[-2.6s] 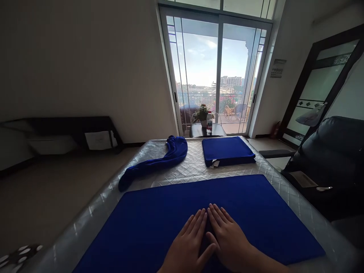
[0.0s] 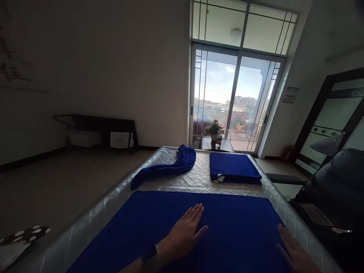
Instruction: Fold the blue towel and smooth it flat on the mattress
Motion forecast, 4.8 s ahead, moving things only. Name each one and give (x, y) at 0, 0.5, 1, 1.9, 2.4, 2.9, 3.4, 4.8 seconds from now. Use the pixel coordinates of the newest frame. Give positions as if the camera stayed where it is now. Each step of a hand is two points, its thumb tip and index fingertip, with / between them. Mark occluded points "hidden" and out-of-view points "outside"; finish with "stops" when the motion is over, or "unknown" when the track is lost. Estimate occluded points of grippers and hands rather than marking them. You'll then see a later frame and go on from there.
left hand: (207, 230)/(205, 209) (149, 206)/(145, 195) (149, 207)/(148, 195) (145, 212)/(150, 200) unknown
right hand: (277, 248)/(272, 228) (278, 251)/(279, 227) (275, 244)/(273, 226) (237, 208)/(237, 197) (262, 208)/(264, 200) (262, 209)/(264, 200) (261, 208)/(264, 199) (252, 206)/(252, 196)

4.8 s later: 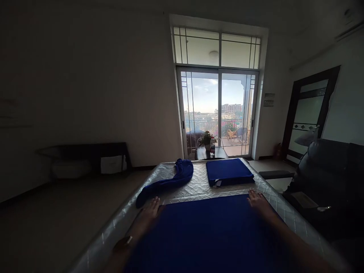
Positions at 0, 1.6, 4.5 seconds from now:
left hand: (165, 206)/(163, 200) (153, 211)/(147, 204) (149, 208)/(148, 202)
right hand: (246, 199)/(246, 192) (259, 197)/(259, 192) (257, 197)/(257, 190)

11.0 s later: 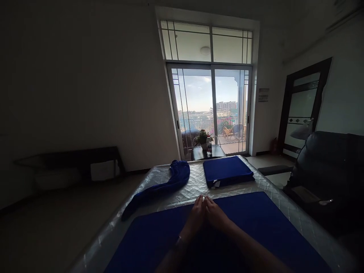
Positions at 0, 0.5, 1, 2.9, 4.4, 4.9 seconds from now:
large blue towel: (205, 237) (205, 237) (205, 239) (207, 245) (205, 240) (203, 240)
left hand: (206, 206)/(208, 202) (156, 215)/(154, 209) (169, 212)/(169, 205) (160, 235)/(160, 221) unknown

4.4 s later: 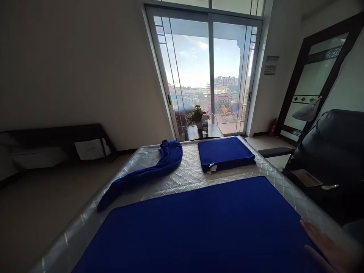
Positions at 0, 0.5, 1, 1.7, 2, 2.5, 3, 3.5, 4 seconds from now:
large blue towel: (199, 229) (197, 235) (193, 243) (195, 231) (196, 234) (195, 230) stops

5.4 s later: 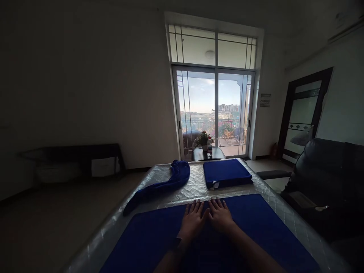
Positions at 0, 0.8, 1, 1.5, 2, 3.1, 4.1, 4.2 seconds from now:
left hand: (208, 211)/(204, 203) (151, 220)/(155, 209) unknown
right hand: (208, 212)/(209, 201) (248, 202)/(250, 194) (254, 200)/(256, 193) (256, 200)/(258, 192) (259, 200)/(259, 193) (205, 213)/(205, 201) (257, 202)/(258, 194) (257, 202)/(258, 194)

